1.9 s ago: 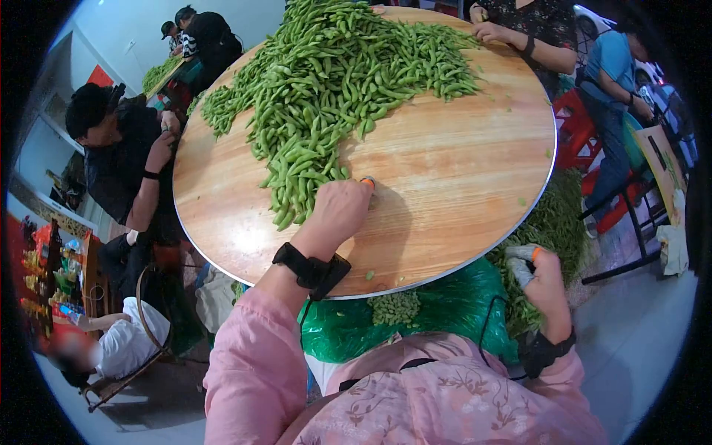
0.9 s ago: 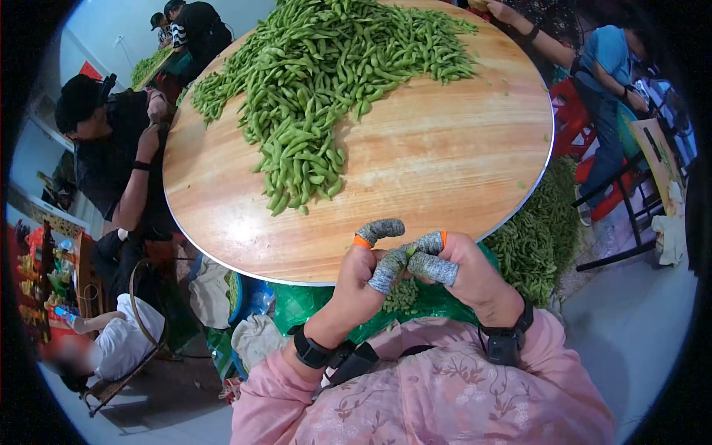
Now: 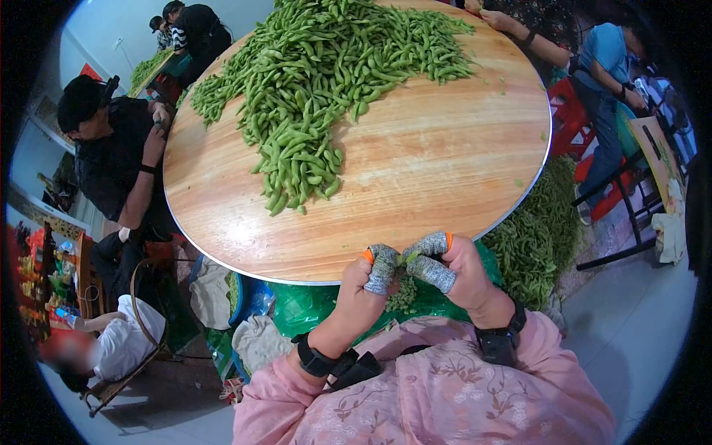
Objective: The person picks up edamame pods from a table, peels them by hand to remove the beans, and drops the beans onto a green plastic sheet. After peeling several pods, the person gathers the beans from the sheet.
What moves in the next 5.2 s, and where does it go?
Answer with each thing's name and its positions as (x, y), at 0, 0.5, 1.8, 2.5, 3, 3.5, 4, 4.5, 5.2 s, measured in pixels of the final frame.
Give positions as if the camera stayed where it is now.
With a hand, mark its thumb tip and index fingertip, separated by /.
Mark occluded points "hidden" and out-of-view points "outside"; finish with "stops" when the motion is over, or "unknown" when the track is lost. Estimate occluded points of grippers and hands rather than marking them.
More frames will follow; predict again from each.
green edamame pod: (405, 259) (414, 258) (403, 267) (403, 279) hidden hidden hidden hidden hidden
bunch of edamame pods: (299, 172) (299, 172) (299, 172) (299, 172) (299, 172) (299, 172) (354, 149) (359, 153) (359, 153)
left hand: (390, 258)/(398, 261) (402, 270)/(401, 275) (390, 256)/(399, 260) (396, 267)/(402, 273) (419, 305)/(431, 284) (251, 193)/(239, 181) (328, 147)/(322, 134) (309, 197)/(305, 189) (362, 204)/(351, 201)
right hand: (413, 266)/(407, 259) (418, 270)/(407, 261) (414, 272)/(408, 264) (414, 278)/(407, 273) (550, 239)/(549, 225) (479, 220)/(479, 209) (436, 212)/(436, 201) (387, 259)/(374, 245) (429, 289)/(420, 277)

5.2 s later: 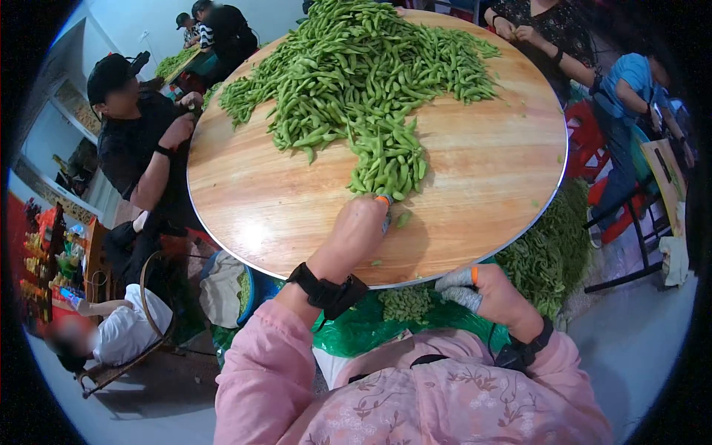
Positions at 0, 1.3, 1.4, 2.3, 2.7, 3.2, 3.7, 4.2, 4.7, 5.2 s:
short green edamame pod: (403, 219) (403, 219) (403, 219) (403, 219) (403, 219) (413, 244) (423, 271) (432, 282) (430, 281) (424, 295)
left hand: (389, 214)/(379, 211) (429, 278)/(427, 254) (430, 278)/(427, 256) (425, 281)/(427, 275) (413, 286)/(420, 278) (411, 228)/(393, 219) (427, 277)/(425, 277) (433, 293)/(427, 292) (428, 289)/(425, 280) (418, 297)/(426, 292)
right hand: (449, 297)/(441, 286) (444, 280)/(435, 279) (443, 282)/(435, 279) (444, 278)/(437, 276) (439, 291)/(435, 285) (539, 269)/(536, 259) (446, 276)/(436, 269) (445, 286)/(437, 285) (440, 281)/(437, 282) (440, 294)/(433, 289)

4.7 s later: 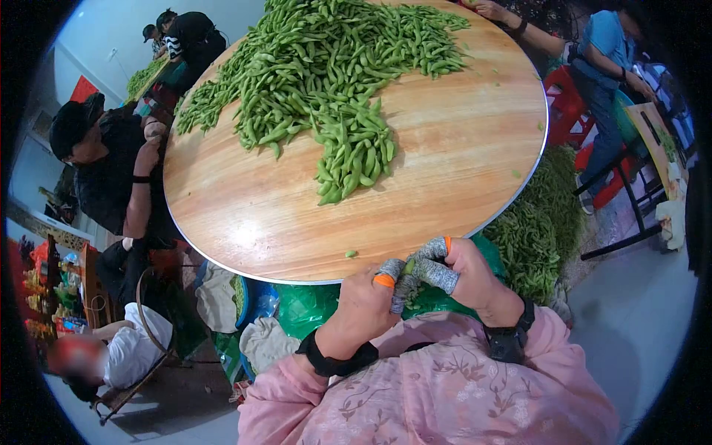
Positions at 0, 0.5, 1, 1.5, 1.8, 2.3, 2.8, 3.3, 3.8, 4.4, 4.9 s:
short green edamame pod: (409, 268) (403, 284) hidden hidden hidden hidden hidden hidden hidden hidden hidden
green edamame pod: hidden hidden hidden hidden hidden (372, 230) (401, 255) (409, 263) (410, 261) (406, 260) (401, 269)
left hand: (405, 277)/(401, 269) (396, 287)/(404, 281) (363, 228)/(354, 215) (350, 183)/(341, 170) (346, 189)/(340, 177) (366, 229)/(352, 205) (383, 276)/(384, 263) unknown
right hand: (416, 269)/(413, 270) (417, 282)/(409, 277) (525, 244)/(522, 234) (444, 255)/(437, 240) (400, 236)/(395, 220) (401, 240)/(391, 227) (422, 258)/(410, 250) (424, 260)/(413, 261) (416, 263)/(408, 266) (417, 266)/(410, 264) (415, 272)/(404, 265)

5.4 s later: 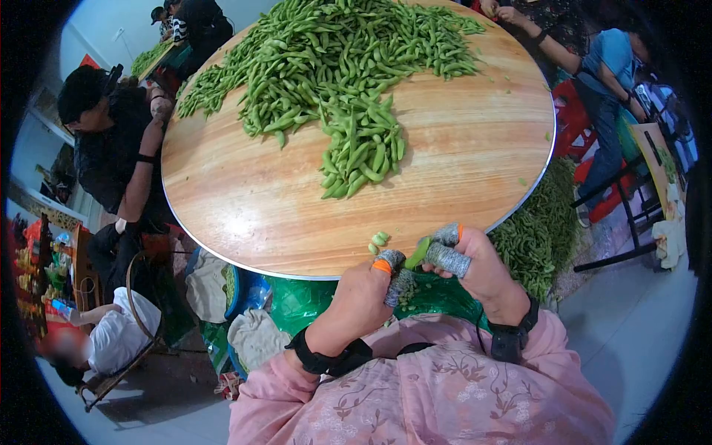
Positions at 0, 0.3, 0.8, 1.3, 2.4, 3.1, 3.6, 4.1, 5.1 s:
left hand: (398, 285)/(399, 262) (401, 284)/(400, 264) (397, 260)/(403, 261) (406, 279)/(406, 278) (345, 167)/(347, 155) (398, 269)/(400, 240) (404, 285)/(401, 268) (397, 289)/(401, 270) (414, 280)/(410, 281)
right hand: (428, 254)/(422, 258) (422, 264)/(416, 266) (415, 270)/(410, 261) (417, 272)/(412, 269) (472, 248)/(465, 234) (448, 260)/(431, 241) (447, 259)/(431, 253) (442, 257)/(432, 259) (440, 256)/(429, 252)

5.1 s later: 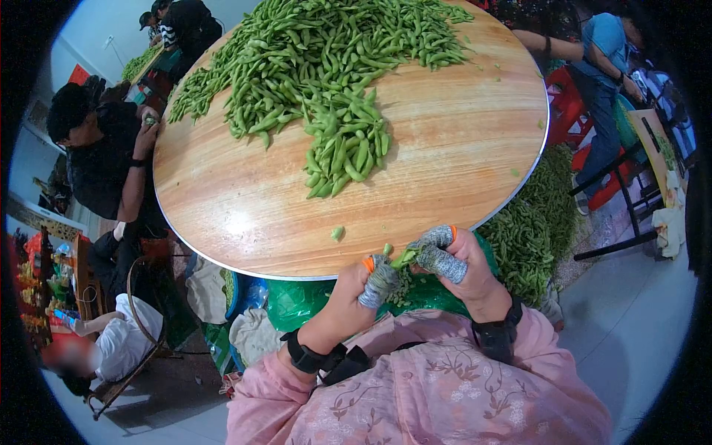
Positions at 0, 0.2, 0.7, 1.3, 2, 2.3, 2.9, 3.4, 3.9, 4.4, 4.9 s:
green edamame pod: (404, 258) (404, 258) (398, 263) (397, 245) (407, 239) (520, 207) hidden hidden hidden hidden hidden
left hand: (398, 281)/(396, 281) (396, 272)/(396, 275) (374, 246)/(391, 262) (388, 252)/(391, 269) (354, 258)/(362, 245) (360, 259)/(356, 246) (337, 183)/(330, 173) (380, 253)/(381, 241) (385, 265)/(384, 259) (388, 271)/(386, 264) (378, 260)/(385, 265)
right hand: (424, 255)/(413, 251) (423, 254)/(411, 250) (406, 270)/(399, 253) (402, 260)/(395, 253) (421, 239)/(415, 232) (525, 214)/(529, 202) (479, 237)/(476, 227) (410, 237)/(394, 227) (411, 252)/(398, 257) (406, 251)/(400, 256) (405, 261)/(397, 266)

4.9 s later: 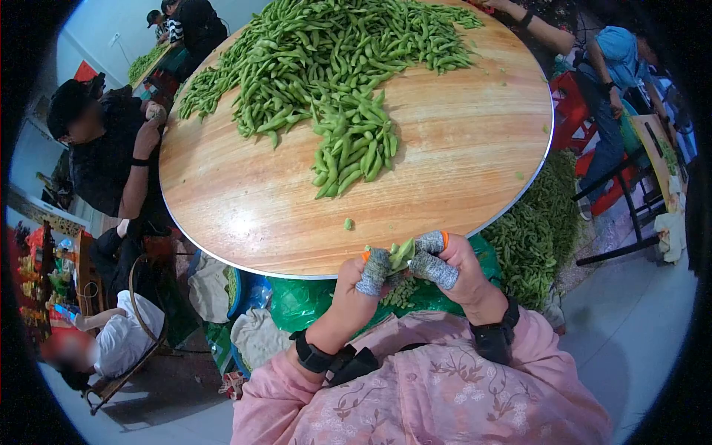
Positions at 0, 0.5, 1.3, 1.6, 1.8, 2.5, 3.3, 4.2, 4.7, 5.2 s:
green edamame pod: (402, 254) (400, 251) (403, 291) (410, 294) (429, 282) hidden hidden hidden hidden hidden
green edamame pod: hidden hidden hidden hidden hidden hidden (426, 241) (412, 254) (406, 246) (406, 259)
left hand: (386, 259)/(392, 263) (401, 264)/(398, 267) (404, 302)/(406, 290) (403, 303)/(406, 291) (384, 275)/(393, 263) (374, 172)/(362, 165) (416, 252)/(403, 233) (396, 277)/(396, 262) (392, 261)/(396, 266) (395, 266)/(399, 274)
right hand: (413, 260)/(405, 264) (411, 265)/(407, 265) (425, 304)/(418, 290) (430, 306)/(425, 292) (444, 283)/(439, 276) (527, 238)/(528, 233) (453, 238)/(434, 230) (426, 253)/(417, 256) (421, 249)/(412, 248) (413, 268)/(406, 265)

